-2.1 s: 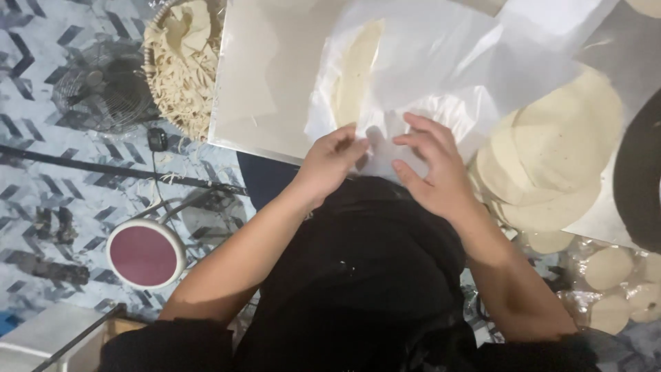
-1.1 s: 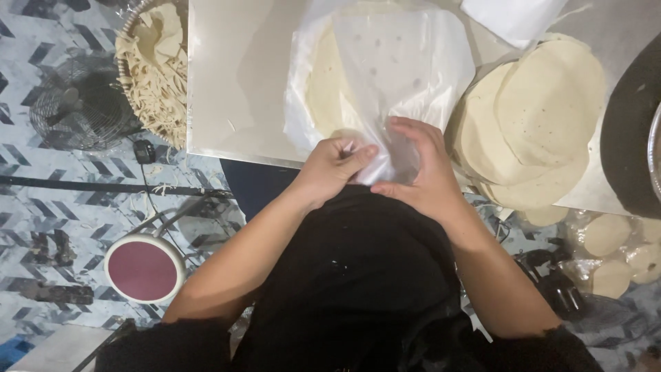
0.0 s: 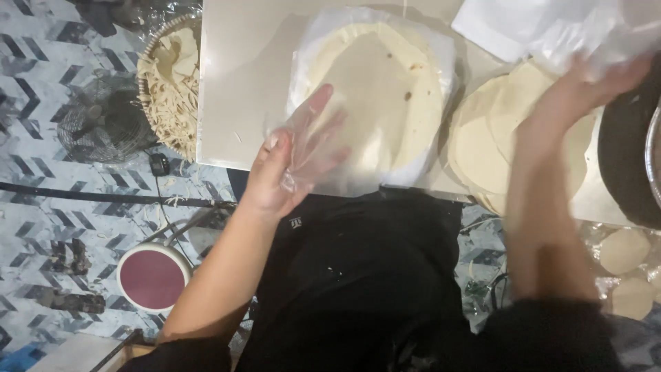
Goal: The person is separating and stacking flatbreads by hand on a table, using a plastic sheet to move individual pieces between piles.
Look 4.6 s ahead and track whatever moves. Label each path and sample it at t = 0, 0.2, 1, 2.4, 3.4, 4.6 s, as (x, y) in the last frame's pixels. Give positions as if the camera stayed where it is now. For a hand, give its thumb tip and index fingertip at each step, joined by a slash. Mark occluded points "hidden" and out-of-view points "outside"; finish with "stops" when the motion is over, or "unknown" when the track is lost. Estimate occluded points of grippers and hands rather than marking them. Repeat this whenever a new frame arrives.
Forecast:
bunch of translucent plastic sheets: (594, 36) (573, 50) (573, 50) (573, 50) (573, 50) (564, 39)
clear plastic sheet: (356, 119) (372, 100) (377, 100) stops
round pale flatbread: (522, 109) (522, 109) (522, 109) (546, 124) (483, 223) (376, 102)
left hand: (286, 131)/(323, 105) (325, 117)/(357, 90) (328, 101)/(313, 89) (399, 127)/(388, 85) (423, 207)/(414, 142) (316, 157)/(334, 142)
right hand: (552, 63)/(578, 56) (439, 127)/(436, 104) (434, 113)/(461, 93) (499, 110)/(510, 107) unknown

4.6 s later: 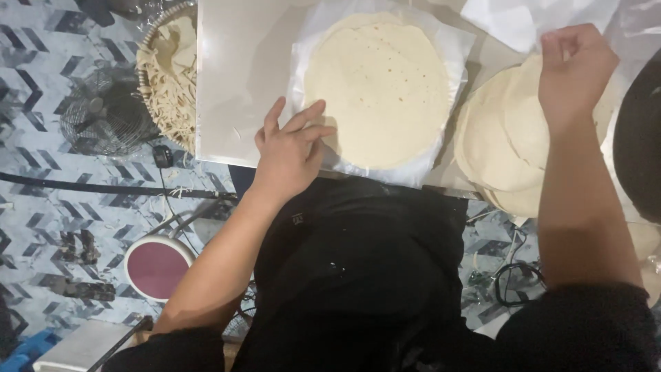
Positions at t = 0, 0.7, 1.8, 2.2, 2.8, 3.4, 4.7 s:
bunch of translucent plastic sheets: (584, 19) (565, 36) (606, 43) (591, 20) (589, 30) (589, 30) (616, 38)
clear plastic sheet: hidden (380, 89) (406, 79) (370, 117) (426, 64) (375, 86) (378, 83)
left hand: (314, 150)/(333, 135) (312, 94)/(316, 96) (429, 133)/(423, 95) (320, 111)/(315, 102) outside (301, 57)/(271, 16) (395, 96)/(378, 26)
right hand: (553, 47)/(553, 45) (656, 21)/(622, 8) (426, 167)/(488, 102) (577, 20)/(570, 14) (504, 63)/(473, 24) (434, 105)/(457, 85) (597, 79)/(655, 53)

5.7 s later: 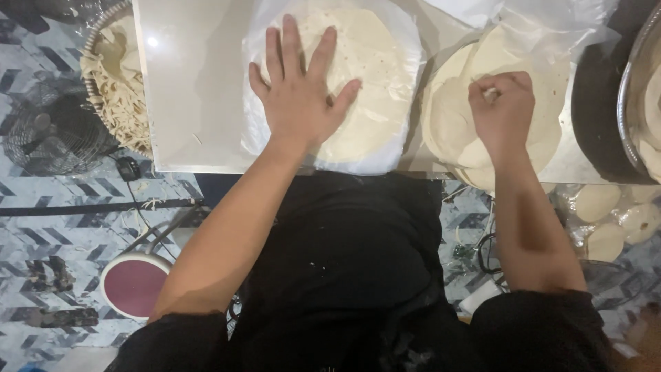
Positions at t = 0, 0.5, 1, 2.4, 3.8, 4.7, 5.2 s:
bunch of translucent plastic sheets: (558, 26) (558, 26) (558, 26) (550, 18) (513, 24) (537, 34) (537, 34)
clear plastic sheet: hidden hidden hidden hidden (416, 45) (352, 49) (331, 93)
round lightly spotted flatbread: (516, 77) (506, 81) hidden (329, 89) stops
left hand: (356, 86)/(330, 33) (354, 87)/(328, 34) (405, 180)/(395, 91) (296, 136)/(301, 125) (378, 3)/outside outside (286, 75)/(268, 40)
right hand: (475, 90)/(481, 89) (530, 82)/(528, 83) unknown

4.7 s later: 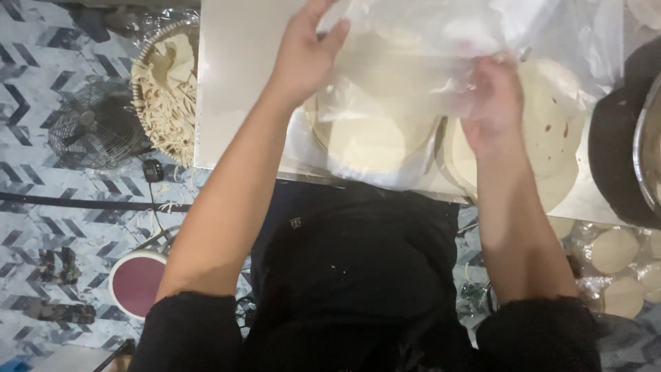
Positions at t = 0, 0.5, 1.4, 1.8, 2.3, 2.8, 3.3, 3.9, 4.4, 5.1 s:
bunch of translucent plastic sheets: (573, 52) (573, 52) (573, 52) (573, 52) (573, 52) (573, 52) (573, 52) (572, 70) (510, 107) (484, 209)
clear plastic sheet: (408, 67) (380, 104) (379, 102) (379, 102) (379, 102) (379, 102) (379, 102) hidden hidden hidden
round flatbread with large brown spots: (542, 114) (542, 114) (531, 112) (533, 115) (514, 135) (466, 186) (376, 107) stops
left hand: (349, 15)/outside (328, 88)/(316, 56) (379, 118)/(377, 89) (381, 118)/(378, 88) (382, 118)/(380, 87) (402, 185)/(403, 171) (320, 147)/(334, 138) (316, 152)/(330, 140) (364, 174)/(366, 172) (465, 182)/(466, 186)
right hand: (488, 62)/(489, 49) (435, 143)/(428, 152) (494, 128)/(498, 124) (494, 127)/(500, 126) (524, 118)/(528, 115) (545, 175)/(556, 169) (430, 146)/(422, 140) (549, 103)/(555, 105) (483, 151)/(480, 144) (549, 276)/(520, 253)

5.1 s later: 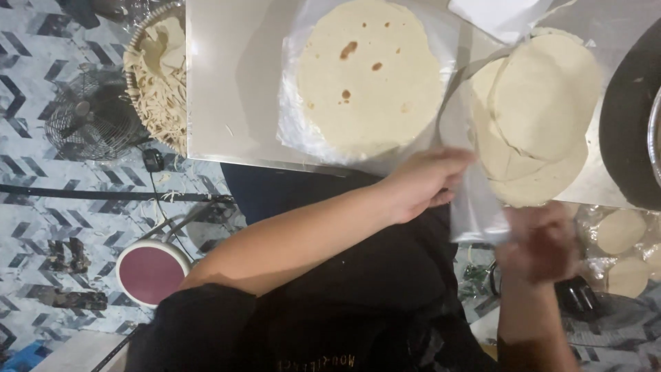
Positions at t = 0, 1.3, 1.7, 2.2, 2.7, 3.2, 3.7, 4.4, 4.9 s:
bunch of translucent plastic sheets: (477, 176) (379, 124) (485, 95) (467, 94) (454, 106) (408, 111) outside (558, 21) (558, 21)
clear plastic sheet: hidden hidden hidden hidden hidden hidden (357, 103) (428, 39) (367, 92)
left hand: (466, 159)/(467, 164) (385, 152)/(379, 116) (393, 165)/(393, 122) (355, 145)/(332, 115) (346, 138)/(355, 137) (361, 141)/(344, 158) (286, 127)/(319, 100) (341, 15)/outside (308, 71)/(289, 67)
right hand: (552, 253)/(521, 230) (406, 163)/(398, 149) (510, 123)/(459, 93) (468, 125)/(462, 96) (488, 100)/(474, 89) (380, 169)/(398, 126) outside (494, 19)/outside (441, 85)/(469, 62)

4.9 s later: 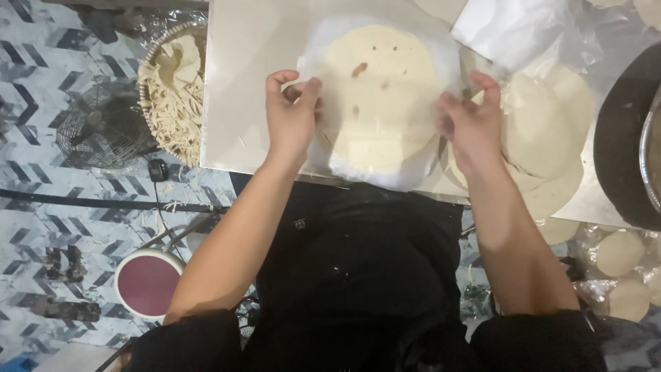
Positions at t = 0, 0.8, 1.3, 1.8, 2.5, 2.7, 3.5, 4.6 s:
bunch of translucent plastic sheets: (553, 41) (553, 41) (553, 41) (553, 41) (553, 41) (553, 41) (607, 85) (609, 84)
round pale flatbread: (542, 122) (537, 114) (531, 112) (476, 104) (384, 89) (381, 98) stops
left hand: (318, 82)/(299, 77) (290, 113)/(276, 106) (295, 113)/(286, 106) (386, 140)/(374, 105) (320, 133)/(350, 119) (303, 147)/(331, 128) (305, 144)/(314, 126) (317, 137)/(322, 119)
right hand: (445, 99)/(472, 78) (492, 131)/(509, 117) (513, 127)/(517, 127) unknown

